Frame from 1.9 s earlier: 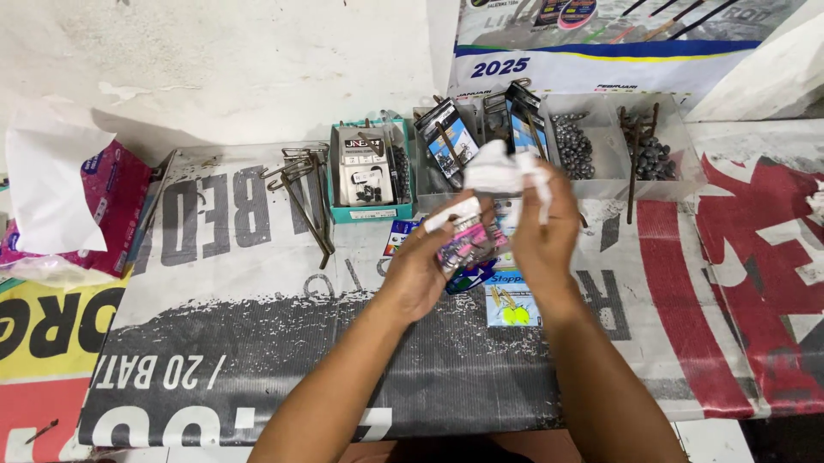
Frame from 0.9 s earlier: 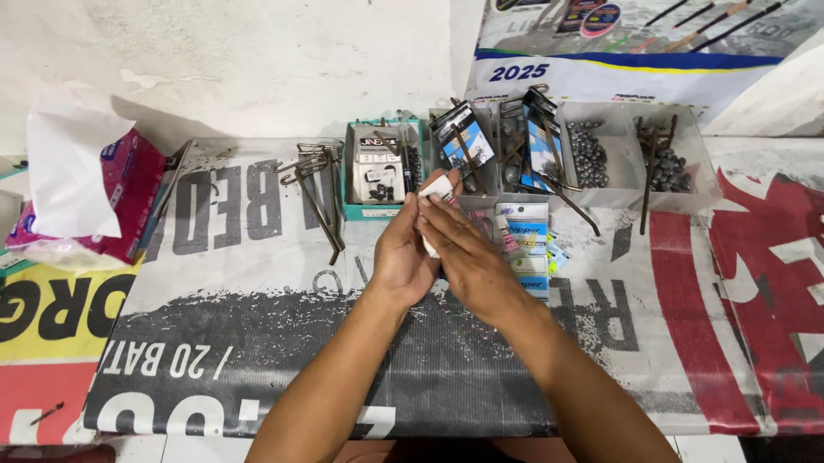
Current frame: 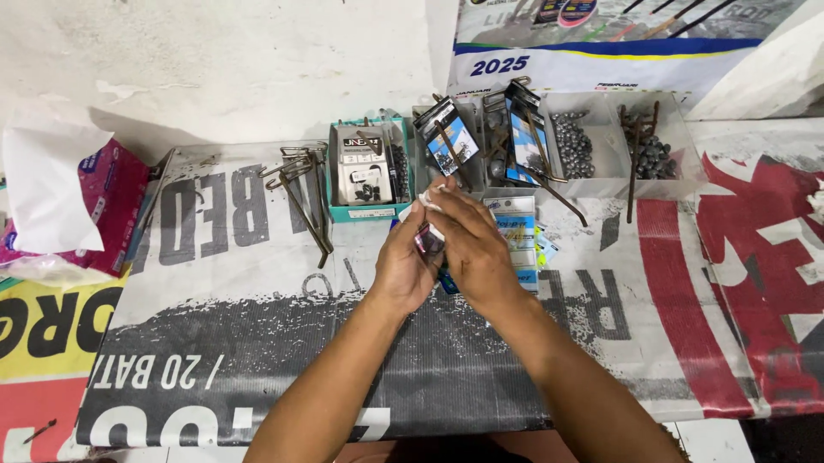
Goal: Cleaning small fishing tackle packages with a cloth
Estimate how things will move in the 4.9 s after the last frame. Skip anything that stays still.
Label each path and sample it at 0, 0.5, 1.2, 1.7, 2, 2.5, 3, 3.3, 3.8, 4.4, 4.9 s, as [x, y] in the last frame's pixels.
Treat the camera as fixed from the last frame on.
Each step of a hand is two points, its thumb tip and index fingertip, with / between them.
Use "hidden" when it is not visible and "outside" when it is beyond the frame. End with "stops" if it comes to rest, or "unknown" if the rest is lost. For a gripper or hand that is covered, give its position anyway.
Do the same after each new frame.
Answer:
crumpled white tissue: [431, 199] [408, 242] [502, 179] [415, 199] [435, 200] [470, 200] [506, 200] [588, 173] [565, 177] [598, 168] [598, 196]
pink and white tackle packet: [429, 237] [420, 207] [427, 217] [436, 232] [433, 245] [446, 232] [452, 220] [433, 232] [439, 239] stops
metal display hook: [539, 165] [539, 165] [539, 165] [539, 165] [539, 165] [539, 165] [539, 165] [539, 165] [535, 150] [534, 145] [484, 121]
blue and black tackle packet: [525, 138] [525, 138] [525, 138] [525, 138] [525, 138] [525, 138] [525, 138] [525, 138] [525, 138] [529, 130] [462, 138]
left hand: [421, 190]/[441, 202] [387, 174]/[427, 180] [425, 197]/[432, 212] [434, 207]/[416, 223] [405, 206]/[398, 184] [431, 204]/[434, 212] [430, 204]/[432, 212] [421, 215]/[416, 220] [427, 211]/[418, 203] [426, 207]/[423, 204] [438, 214]/[393, 167]
right hand: [440, 222]/[424, 210] [415, 248]/[395, 233] [520, 186]/[514, 153] [438, 235]/[429, 205] [428, 244]/[415, 229] [455, 220]/[456, 236] [478, 183]/[483, 216] [559, 164]/[573, 165] [552, 178]/[568, 181] [585, 165]/[590, 165] [570, 179]/[564, 172]

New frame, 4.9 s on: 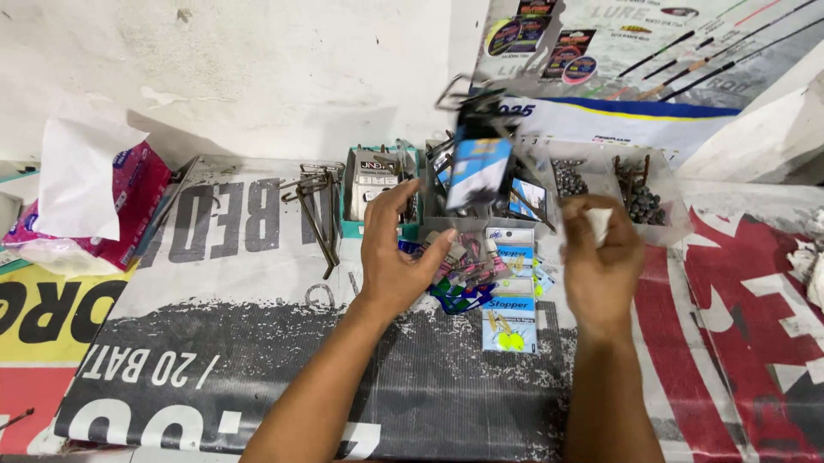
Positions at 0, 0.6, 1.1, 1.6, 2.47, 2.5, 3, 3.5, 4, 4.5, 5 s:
crumpled white tissue: [597, 225] [512, 253] [495, 263] [520, 249] [543, 227] [543, 224] [597, 218] [539, 240] [502, 273] [510, 254] [509, 254]
metal display hook: [502, 144] [411, 191] [413, 179] [409, 178] [540, 191] [542, 188] [589, 203] [576, 212] stops
blue and black tackle packet: [479, 161] [403, 213] [451, 252] [437, 255] [505, 305] [507, 305] [451, 294] [450, 306] [452, 306] [462, 291] [461, 280]
blue and black tackle packet: hidden hidden hidden hidden hidden hidden [457, 252] [461, 263] [461, 266] [464, 252] [457, 308]
left hand: [449, 230]/[413, 182] [397, 201]/[389, 198] [455, 226]/[452, 219] [447, 230]/[444, 224] [480, 275]/[474, 262] [481, 276]/[474, 263] [443, 253]/[442, 240] [433, 262]/[419, 261] [431, 276]/[426, 271] [434, 265]/[432, 257] [436, 260]/[432, 236]
right hand: [572, 208]/[568, 202] [490, 237]/[485, 231] [477, 241]/[475, 237] [502, 233]/[500, 222] [518, 211]/[523, 217] [520, 210]/[525, 215] [580, 205]/[581, 219] [514, 236]/[525, 244] [480, 283]/[492, 279] [490, 265]/[508, 278] [490, 267]/[509, 267]

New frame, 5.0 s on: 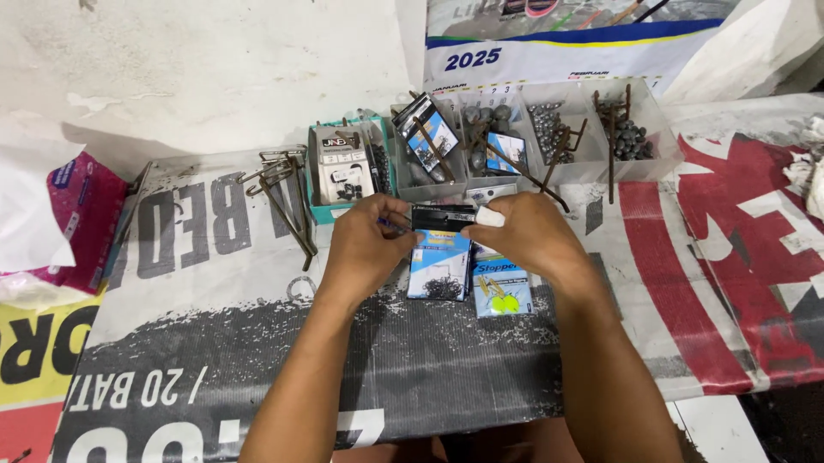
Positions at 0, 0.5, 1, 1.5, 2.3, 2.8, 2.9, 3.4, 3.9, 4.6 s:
crumpled white tissue: [489, 217] [491, 208] [466, 227] [371, 253] [417, 188] [373, 260] [377, 246] [433, 202] [468, 197] [419, 212]
blue and black tackle packet: [440, 253] [436, 235] [422, 252] [399, 205] [420, 244] [371, 200] [368, 199] [384, 215] [422, 166] [408, 224]
left hand: [413, 235]/[405, 211] [410, 221]/[388, 183] [401, 188]/[448, 182] [340, 191]/[412, 154] [376, 200]/[417, 177] [319, 179]/[358, 140] [315, 179]/[353, 140] [321, 175]/[362, 136] [385, 182]/[335, 145] [374, 181]/[439, 168]
right hand: [471, 234]/[492, 230] [463, 219]/[468, 220] [437, 228]/[434, 221] [377, 278]/[353, 230] [425, 213]/[405, 177] [384, 272]/[354, 246] [388, 265]/[355, 241] [444, 208]/[430, 177] [465, 202]/[462, 169] [424, 214]/[416, 165]

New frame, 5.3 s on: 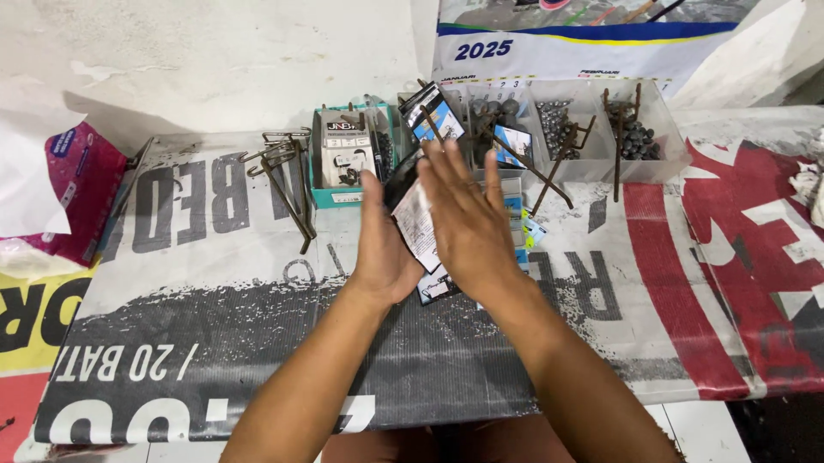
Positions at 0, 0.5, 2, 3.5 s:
crumpled white tissue: [399, 224] [382, 242] [435, 189] [404, 212]
blue and black tackle packet: [415, 216] [367, 177] [433, 237] [413, 224]
left hand: [360, 168]/[438, 151] [326, 149]/[391, 120] [400, 182]/[439, 167] [384, 172]/[416, 142]
right hand: [431, 203]/[417, 163] [394, 247]/[367, 211] [442, 194]/[436, 169] [414, 221]/[397, 196]

